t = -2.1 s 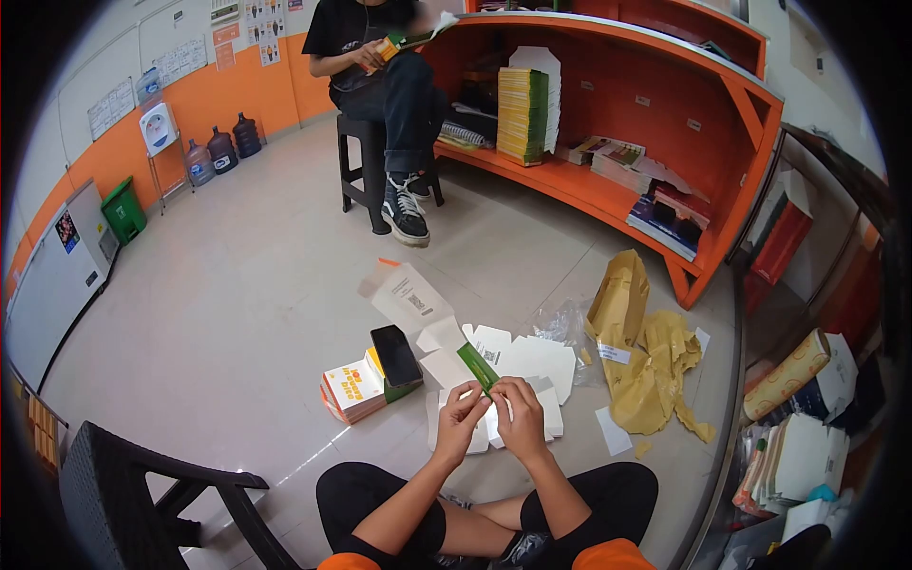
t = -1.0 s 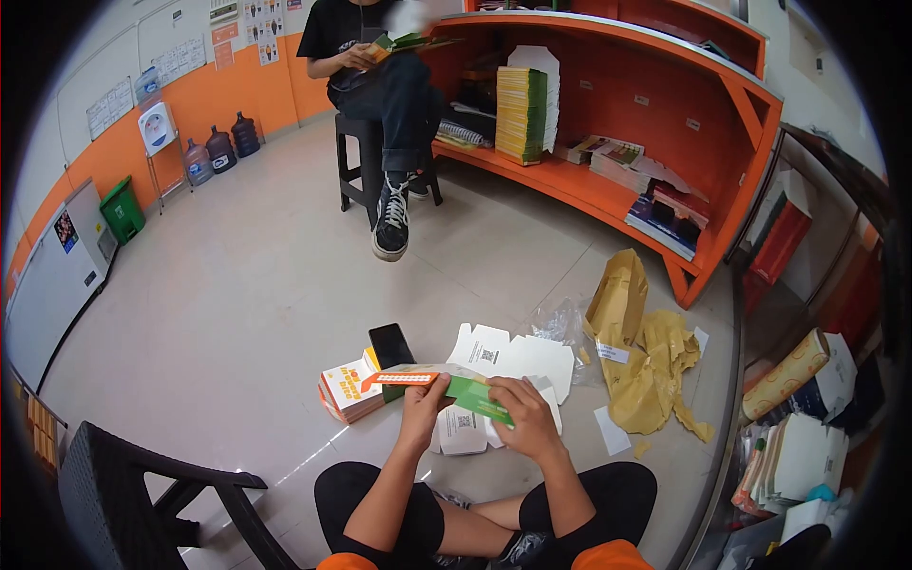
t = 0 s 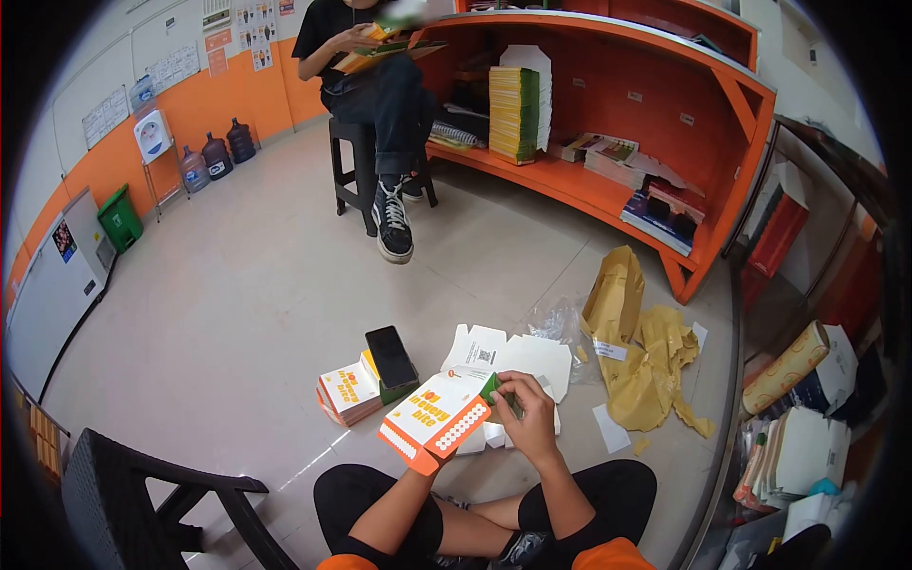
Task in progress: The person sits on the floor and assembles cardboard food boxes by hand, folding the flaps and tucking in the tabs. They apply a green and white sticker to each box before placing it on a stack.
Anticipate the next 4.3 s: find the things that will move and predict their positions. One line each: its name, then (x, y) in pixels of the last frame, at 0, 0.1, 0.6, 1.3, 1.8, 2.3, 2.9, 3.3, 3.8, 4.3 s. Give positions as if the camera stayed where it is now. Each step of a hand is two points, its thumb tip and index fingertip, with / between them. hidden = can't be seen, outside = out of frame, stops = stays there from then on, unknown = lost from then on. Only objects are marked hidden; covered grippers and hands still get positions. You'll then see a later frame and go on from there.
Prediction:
printed cardboard food box: (447, 406) (446, 406) (438, 407) (438, 411) (425, 390) (501, 401) (472, 410) (450, 405) (466, 414) (463, 409)
left hand: (465, 416)/(470, 391) (466, 418)/(469, 391) (423, 399)/(445, 382) (418, 398)/(444, 382) (465, 400)/(461, 386) (467, 408)/(473, 404) (484, 426)/(478, 388) (490, 429)/(485, 410) (488, 413)/(487, 408) (489, 410)/(488, 399)
right hand: (498, 396)/(502, 393) (497, 398)/(501, 394) (493, 398)/(496, 395) (491, 400)/(487, 392) (484, 414)/(473, 387) (558, 366)/(547, 351) (513, 394)/(519, 396) (493, 403)/(502, 406) (499, 401)/(500, 396) (496, 398)/(498, 395)

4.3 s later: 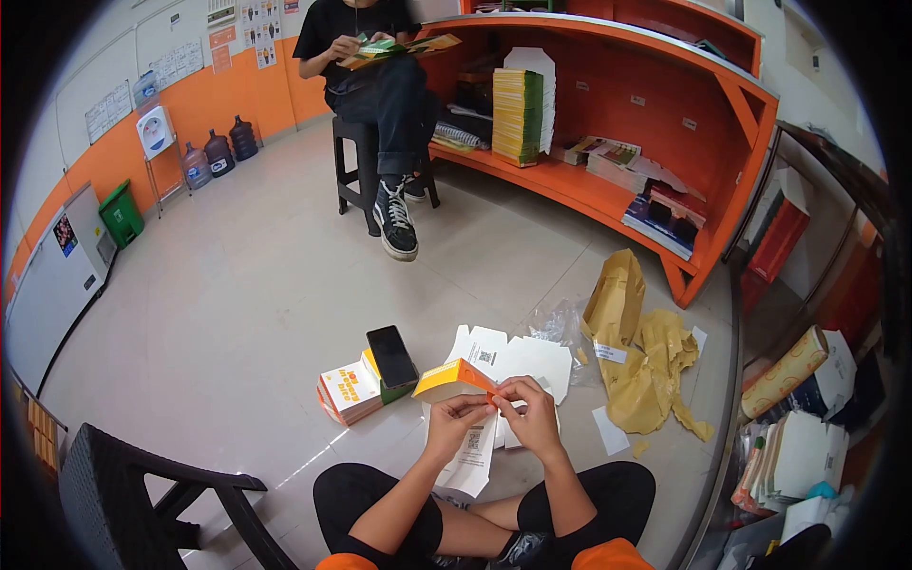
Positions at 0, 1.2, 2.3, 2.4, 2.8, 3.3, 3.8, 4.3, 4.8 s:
printed cardboard food box: (465, 409) (458, 398) (464, 401) (462, 401) (456, 405) (464, 410) (449, 403) (448, 389) (444, 377)
left hand: (490, 410)/(489, 399) (476, 405)/(475, 400) (487, 406)/(488, 397) (487, 407)/(488, 398) (486, 404)/(485, 395) (482, 403)/(476, 388) (443, 384)/(447, 381) (419, 375)/(442, 365) (423, 383)/(433, 375)
right hand: (497, 399)/(499, 396) (486, 408)/(489, 399) (495, 398)/(499, 394) (494, 399)/(498, 394) (495, 398)/(498, 394) (492, 404)/(487, 394) (491, 418)/(489, 381) (463, 443)/(466, 381) (496, 415)/(494, 393)

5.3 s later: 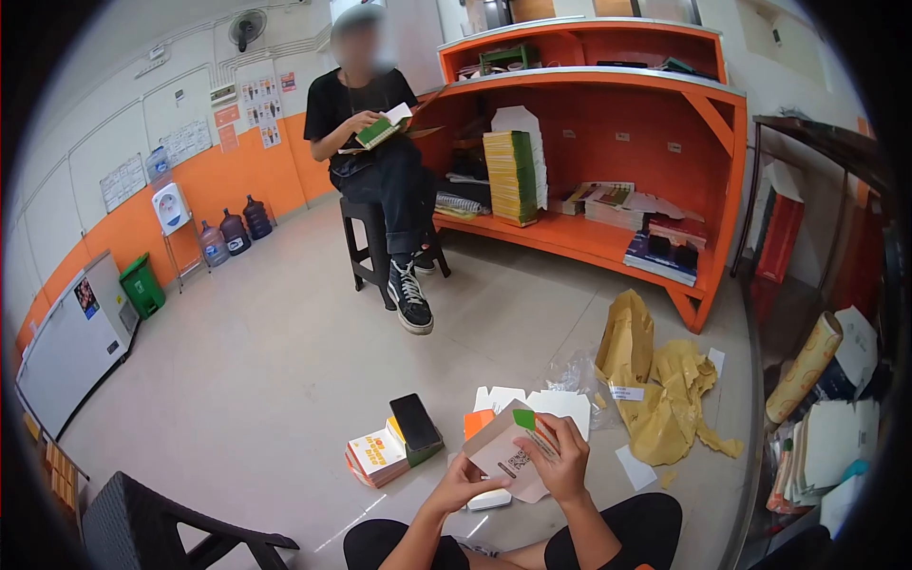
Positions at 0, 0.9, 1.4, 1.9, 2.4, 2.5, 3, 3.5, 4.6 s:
printed cardboard food box: (509, 450) (487, 422) (492, 447) (482, 450) (480, 449) (479, 449) (467, 449) (463, 451) (514, 450)
left hand: (501, 478)/(494, 439) (481, 443)/(475, 434) (480, 441)/(486, 442) (494, 451)/(494, 446) (496, 453)/(496, 445) (496, 454)/(495, 446) (491, 449)/(490, 441) (494, 452)/(494, 443) (508, 487)/(508, 480)
right hand: (518, 440)/(541, 418) (530, 428)/(532, 412) (504, 448)/(507, 446) (502, 445)/(506, 444) (504, 445)/(510, 445) (504, 446)/(510, 445) (505, 449)/(506, 447) (507, 449)/(510, 445) (559, 415)/(553, 422)

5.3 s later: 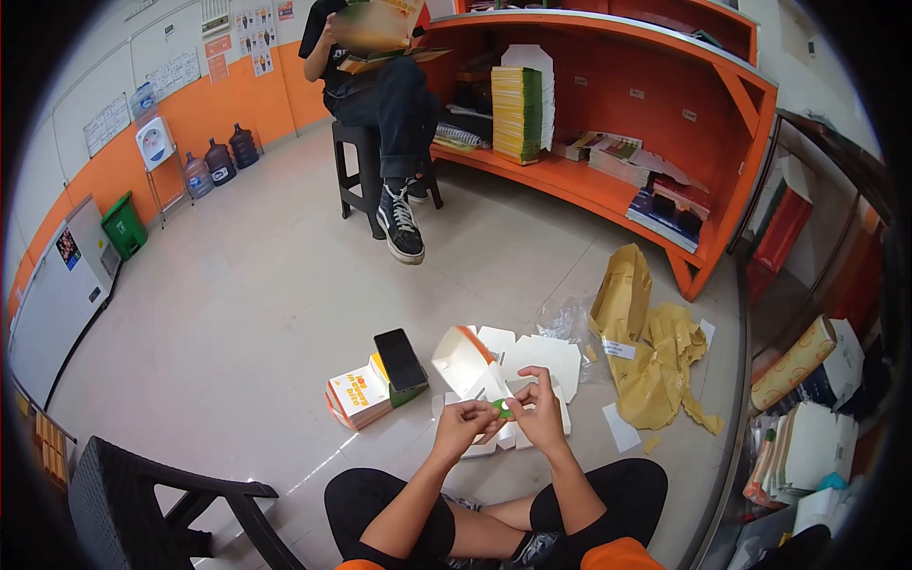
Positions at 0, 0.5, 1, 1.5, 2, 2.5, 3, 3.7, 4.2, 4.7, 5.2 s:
printed cardboard food box: (476, 373) (463, 361) (459, 362) (453, 362) (447, 356) (479, 394) (493, 450) (490, 440) (493, 433) (493, 426) (482, 376)
left hand: (495, 413)/(496, 409) (494, 406)/(498, 399) (492, 407)/(495, 400) (491, 405)/(492, 396) (490, 404)/(486, 389) (454, 385)/(464, 382) (483, 407)/(487, 387) (461, 388)/(468, 380) (469, 394)/(470, 386) (475, 395)/(470, 397) (474, 398)/(456, 402)
right hand: (508, 401)/(520, 377) (507, 397)/(520, 376) (505, 396)/(516, 382) (498, 398)/(502, 398) (496, 402)/(498, 401) (493, 409)/(504, 390) (514, 417)/(526, 410) (532, 394)/(522, 381) (522, 403)/(522, 380) (518, 392)/(522, 395) (503, 394)/(522, 391)

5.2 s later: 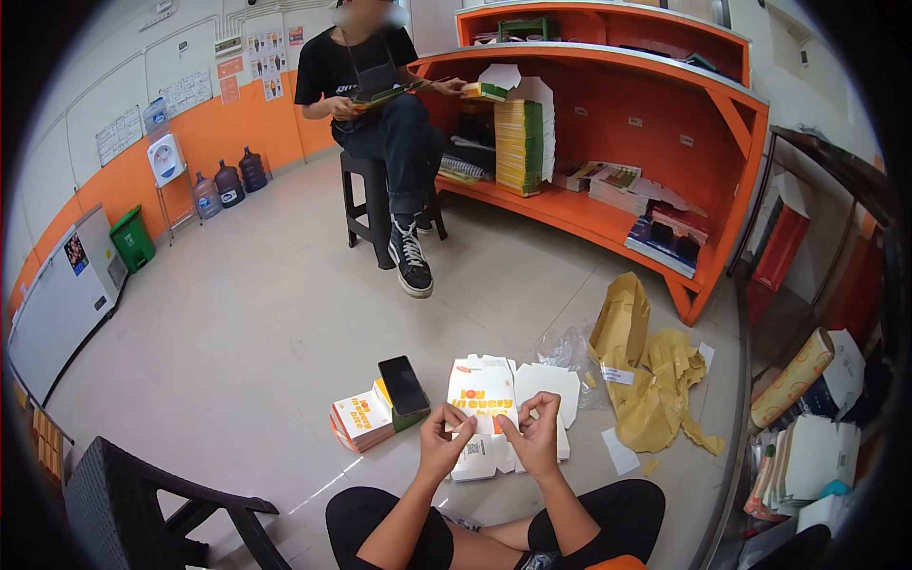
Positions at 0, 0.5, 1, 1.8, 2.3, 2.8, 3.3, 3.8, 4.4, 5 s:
printed cardboard food box: (482, 399) (466, 382) (473, 405) (461, 398) (332, 375) (352, 391) (370, 393) (365, 407) stops
black smartphone: (403, 385) (403, 385) (403, 385) (403, 385) (403, 385) (402, 391) (438, 379) (387, 385) (395, 387) (395, 387)
left hand: (474, 420)/(456, 423) (424, 401)/(421, 390) (442, 411)/(419, 398) (433, 411)/(425, 381) (313, 397)/(307, 384) (331, 406)/(326, 402) (348, 406)/(342, 398) (349, 418)/(338, 414) (362, 429)/(331, 411) (418, 418)/(397, 405)
right hand: (501, 417)/(519, 414) (509, 430)/(521, 399) (531, 400)/(533, 383) (511, 409)/(535, 379) (407, 363)/(419, 351) (394, 404)/(422, 370) (432, 400)/(462, 383) (391, 412)/(406, 369) (500, 432)/(514, 394) (551, 443)/(563, 433)

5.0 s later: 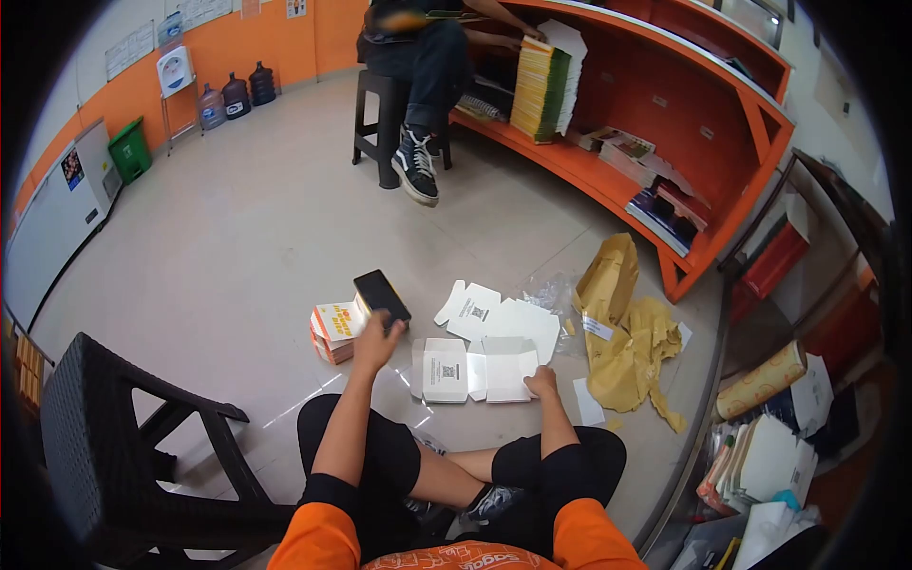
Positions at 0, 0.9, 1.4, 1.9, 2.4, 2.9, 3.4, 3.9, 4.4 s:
printed cardboard food box: (477, 369) (473, 369) (498, 326) (478, 342) (473, 340) (467, 350) (462, 353) (457, 344) (465, 333)
left hand: (402, 329)/(383, 315) (425, 390)/(402, 388) (495, 359)/(498, 350) (468, 335)/(469, 329) (455, 322)/(461, 322) (476, 345)/(478, 337) (475, 349)/(474, 336) (474, 344)/(469, 329) (462, 339)/(460, 331)
right hand: (524, 380)/(537, 372) (527, 372)/(536, 373) (531, 331)/(545, 311) (479, 345)/(491, 322) (494, 338)/(497, 331) (490, 336)/(493, 333) (486, 340)/(490, 338) (487, 341)/(486, 336) (498, 341)/(496, 333)

